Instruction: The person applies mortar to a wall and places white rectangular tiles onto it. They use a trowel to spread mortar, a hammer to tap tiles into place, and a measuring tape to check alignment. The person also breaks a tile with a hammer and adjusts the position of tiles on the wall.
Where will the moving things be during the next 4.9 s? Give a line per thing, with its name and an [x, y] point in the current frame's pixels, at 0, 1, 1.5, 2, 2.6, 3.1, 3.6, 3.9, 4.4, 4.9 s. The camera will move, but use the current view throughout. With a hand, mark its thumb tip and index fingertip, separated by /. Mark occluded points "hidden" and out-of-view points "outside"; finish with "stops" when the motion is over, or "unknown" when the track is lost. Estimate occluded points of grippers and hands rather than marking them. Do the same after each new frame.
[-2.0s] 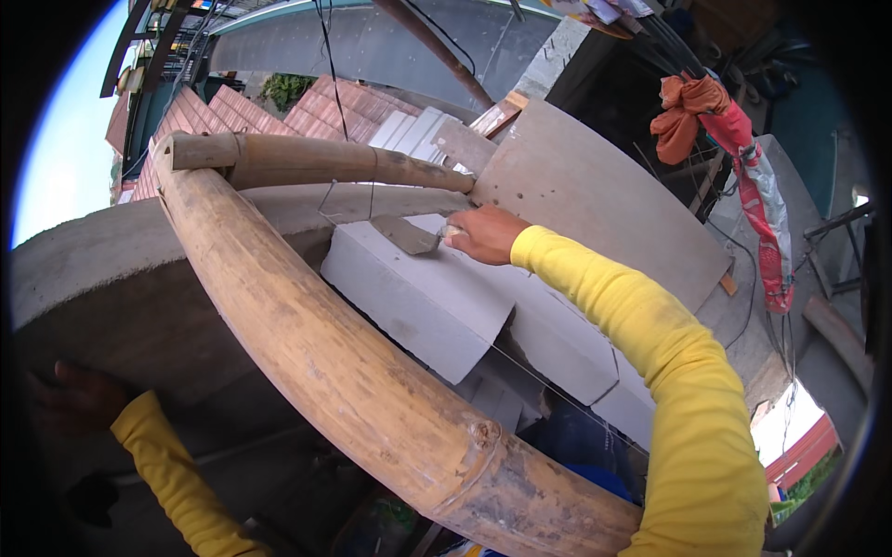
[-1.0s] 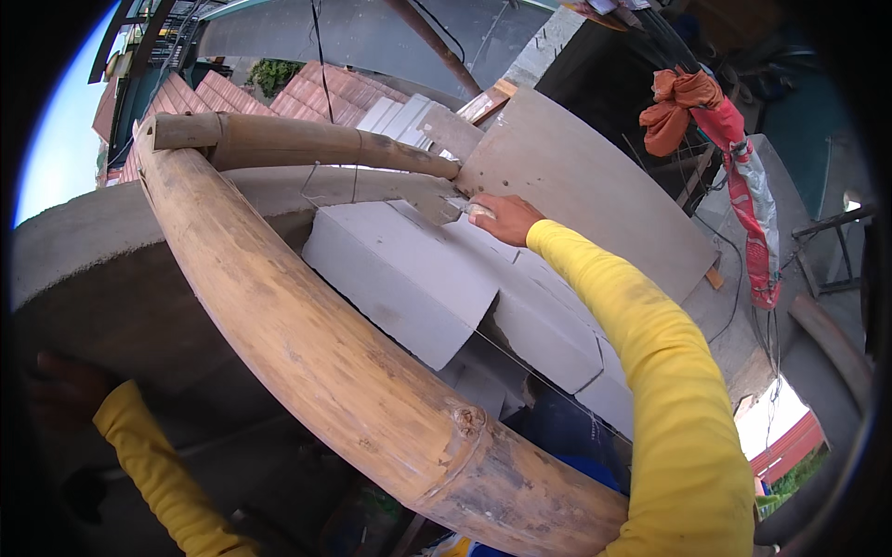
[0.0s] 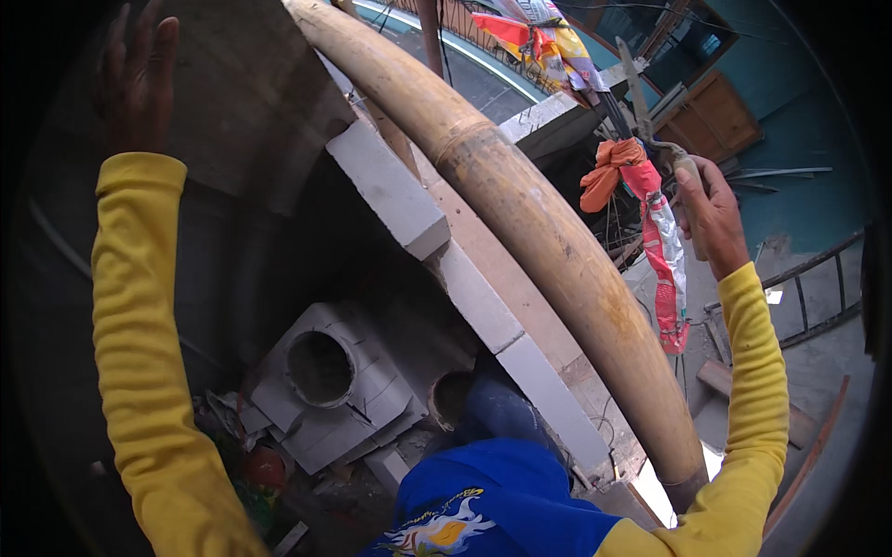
metal trowel with wooden handle: [672, 153] [502, 431] [521, 319] [512, 259] [508, 316] [482, 413] [491, 431] [503, 428] [448, 438] hidden
orange mortar bucket with yellow handle: [454, 400] [454, 400] [454, 400] [454, 400] [454, 400] [454, 400] [458, 400] [475, 399] [447, 476] [420, 516]
left hand: [167, 51]/outside [403, 491]/[407, 486] [371, 289]/[368, 284] [364, 223]/[399, 229] [362, 258]/[397, 255] [453, 498]/[438, 494] [449, 413]/[439, 406] [464, 406]/[461, 408] [427, 489]/[422, 474] [411, 522]/[402, 525]
right hand: [686, 173]/[680, 168] [516, 457]/[523, 448] [530, 329]/[519, 333] [521, 251]/[523, 250] [501, 352]/[506, 345] [488, 432]/[501, 424] [494, 455]/[504, 447] [508, 455]/[517, 444] [471, 456]/[468, 441] [454, 482]/[463, 468]

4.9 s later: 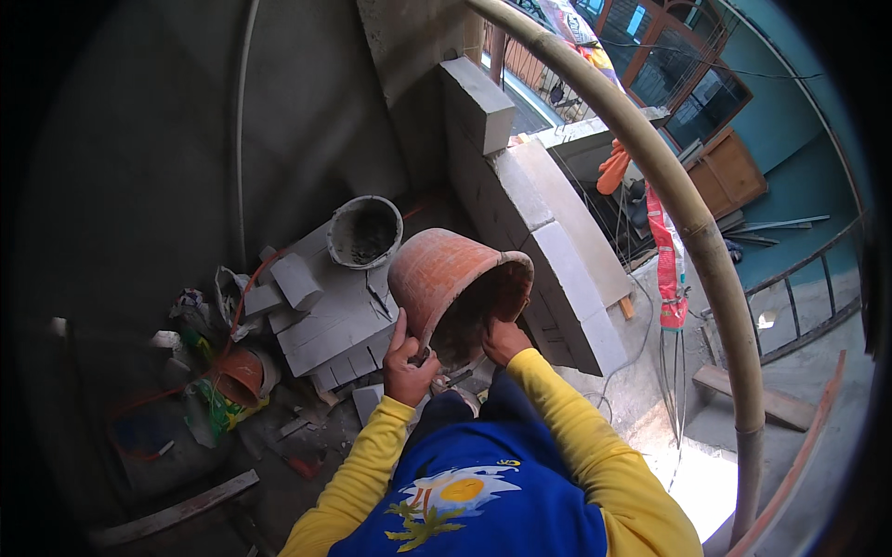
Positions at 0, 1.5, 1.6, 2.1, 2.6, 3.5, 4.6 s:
metal trowel with wooden handle: hidden [520, 168] [521, 177] [534, 200] [533, 228] [543, 218] [581, 269]
orange mortar bucket with yellow handle: [460, 290] [446, 265] [447, 266] [472, 246] [488, 214] [470, 264] [474, 295]
left hand: [427, 356]/[417, 357] [426, 324]/[421, 317] [428, 323]/[422, 316] [443, 299]/[439, 293] [467, 276]/[459, 277] [446, 309]/[443, 306] [441, 332]/[440, 325]
right hand: [478, 331]/[486, 327] [539, 200]/[535, 187] [542, 208]/[537, 195] [550, 248]/[557, 236] [511, 259]/[518, 253] [555, 257]/[557, 240] [574, 316]/[584, 297]

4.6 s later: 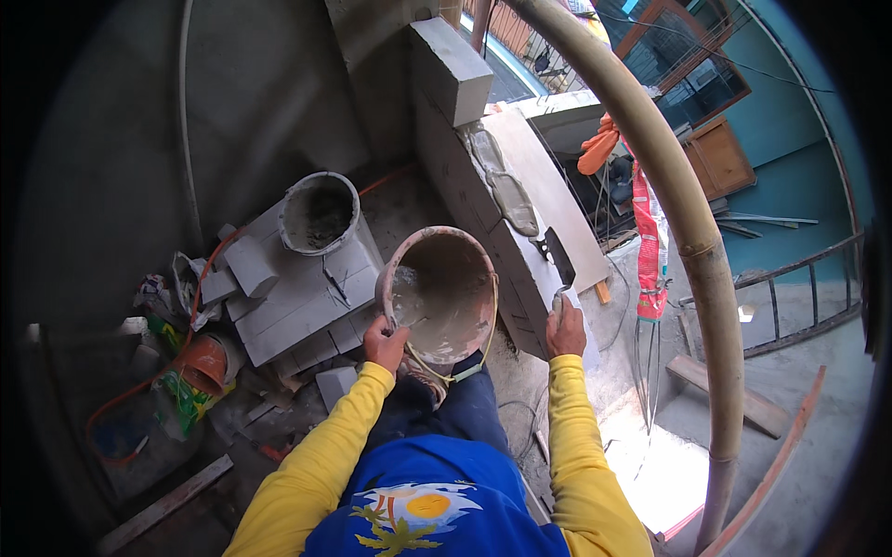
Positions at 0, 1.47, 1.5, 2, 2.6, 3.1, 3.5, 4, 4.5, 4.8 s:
metal trowel with wooden handle: [560, 266] [556, 252] [555, 256] [574, 312] [498, 356] [482, 338] [573, 306] [576, 309] [585, 326] [561, 302]
orange mortar bucket with yellow handle: [438, 295] [440, 368] [436, 367] [437, 363] [489, 344] [491, 334] [479, 343] [444, 360] stops
left hand: [402, 331]/[401, 323] [407, 401]/[403, 393] [405, 401]/[400, 393] [399, 396]/[396, 388] [445, 387]/[435, 388] [443, 366]/[440, 362] [439, 373]/[436, 367] [409, 391]/[406, 382] [405, 386]/[401, 380] [399, 388]/[396, 379]
right hand: [549, 317]/[561, 297] [572, 295]/[570, 279] [572, 297]/[570, 282] [575, 362]/[581, 340] [495, 375]/[501, 362] [514, 377]/[510, 365] [574, 356]/[583, 337] [591, 354]/[588, 334] [583, 377]/[590, 354] [555, 343]/[568, 319]

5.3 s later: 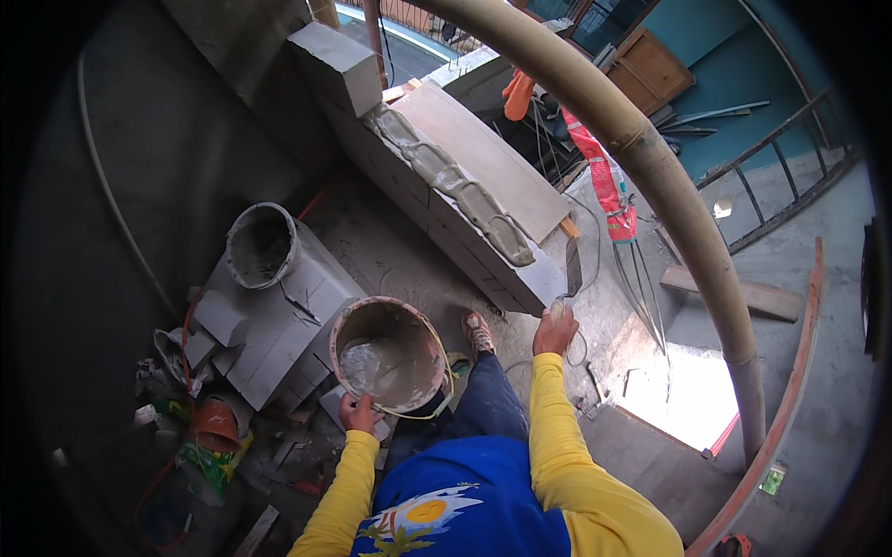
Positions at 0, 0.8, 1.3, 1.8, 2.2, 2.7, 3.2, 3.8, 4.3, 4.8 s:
metal trowel with wooden handle: [571, 276] [477, 265] [400, 212] [478, 318] [463, 308] [368, 259] [353, 253] [370, 255] [428, 277] [417, 271]
orange mortar bucket with yellow handle: [387, 355] [374, 383] [387, 386] [427, 318] [433, 293] stops
black and white marker pen with nails: [300, 308] [300, 308] [300, 308] [300, 308] [300, 308] [300, 308] [300, 308] [303, 306] [312, 292] [318, 290]
left hand: [368, 395]/[363, 389] [361, 426]/[354, 419] [383, 433]/[376, 427] [429, 341]/[422, 350] [419, 323]/[418, 322] [308, 425]/[317, 421] [251, 406]/[256, 408] [321, 307]/[309, 314] [323, 299]/[314, 301] [326, 302]/[321, 302]
right hand: [545, 314]/[564, 301] [442, 284]/[461, 284] [399, 249]/[415, 239] [480, 351]/[486, 341] [469, 344]/[474, 336] [364, 289]/[374, 282] [348, 284]/[359, 277] [363, 291]/[372, 287] [414, 317]/[428, 308] [407, 313]/[417, 306]

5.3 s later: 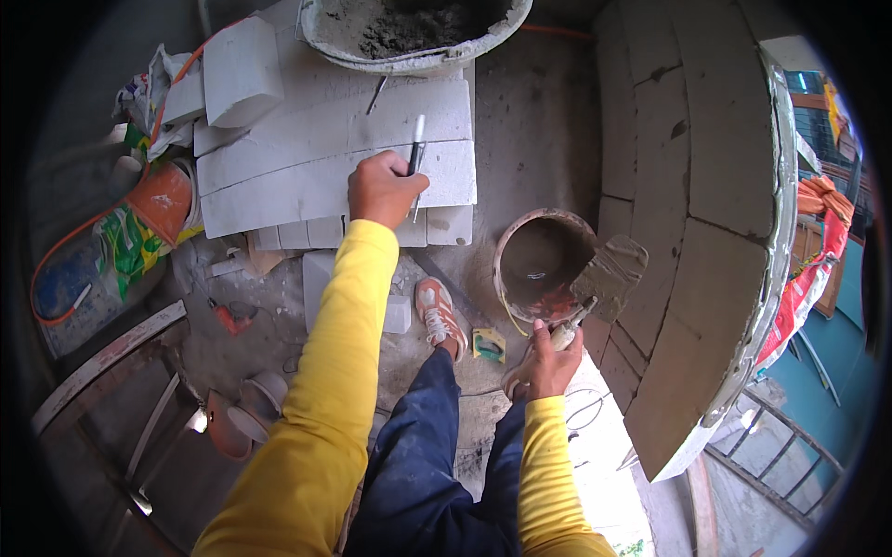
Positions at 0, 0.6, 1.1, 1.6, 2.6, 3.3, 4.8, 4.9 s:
metal trowel with wooden handle: [602, 288] [598, 297] [589, 302] [598, 302] [558, 156] [532, 134] [425, 309] [420, 303]
long white rectangular block: [332, 189] [332, 189] [332, 189] [332, 189] [332, 189] [338, 202] [417, 448] [414, 443]
black and white marker pen with nails: [415, 153] [389, 224] [399, 223] [409, 222] stops
steel nail: [417, 205] [417, 205] [424, 187] hidden hidden hidden [406, 217] [406, 217]
steel nail: [376, 95] [376, 95] [376, 95] [392, 85] hidden hidden hidden hidden
left hand: [421, 183]/[409, 178] [406, 218]/[404, 221] [431, 196]/[415, 194] [386, 102]/[374, 95] [210, 230]/[222, 235] [208, 213]/[237, 207] [374, 517]/[380, 508] [373, 515]/[378, 505]
right hand: [540, 323]/[555, 321] [542, 336]/[554, 335] [533, 339]/[550, 335] [541, 339]/[554, 338] [502, 184]/[516, 192] [492, 149]/[511, 160] [428, 339]/[444, 327] [421, 330]/[440, 315]

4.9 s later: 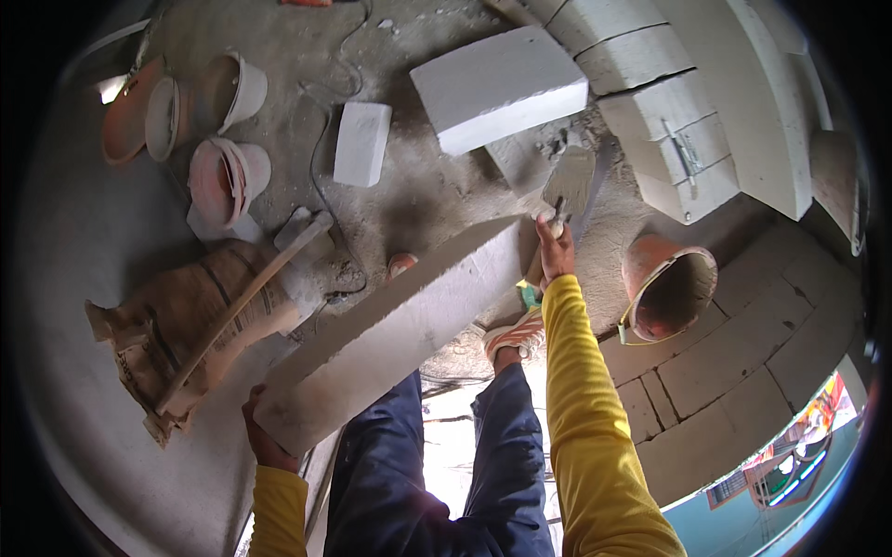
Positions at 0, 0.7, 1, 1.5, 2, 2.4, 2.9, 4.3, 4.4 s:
metal trowel with wooden handle: [564, 195] [549, 336] [573, 335] [644, 324] [611, 275] [665, 304] [647, 293] [749, 319] [746, 318]
long white rectangular block: [401, 329] [447, 336] [463, 359] [643, 329] [559, 279] [473, 220] [543, 241] [722, 255] [718, 253]
left hand: [253, 395]/[268, 382] [414, 491]/[338, 437] [408, 475]/[420, 448] [610, 340]/[708, 242] [502, 301]/[438, 118] [391, 311]/[312, 207] [489, 356]/[437, 280] [687, 308]/[694, 207] [687, 305]/[692, 201]
right hand: [545, 217]/[553, 222] [509, 362]/[511, 349] [529, 357]/[533, 344] [587, 375]/[609, 357] [573, 334]/[588, 319] [663, 326]/[665, 327] [644, 310]/[647, 308] [700, 379]/[738, 371] [697, 382]/[735, 374]

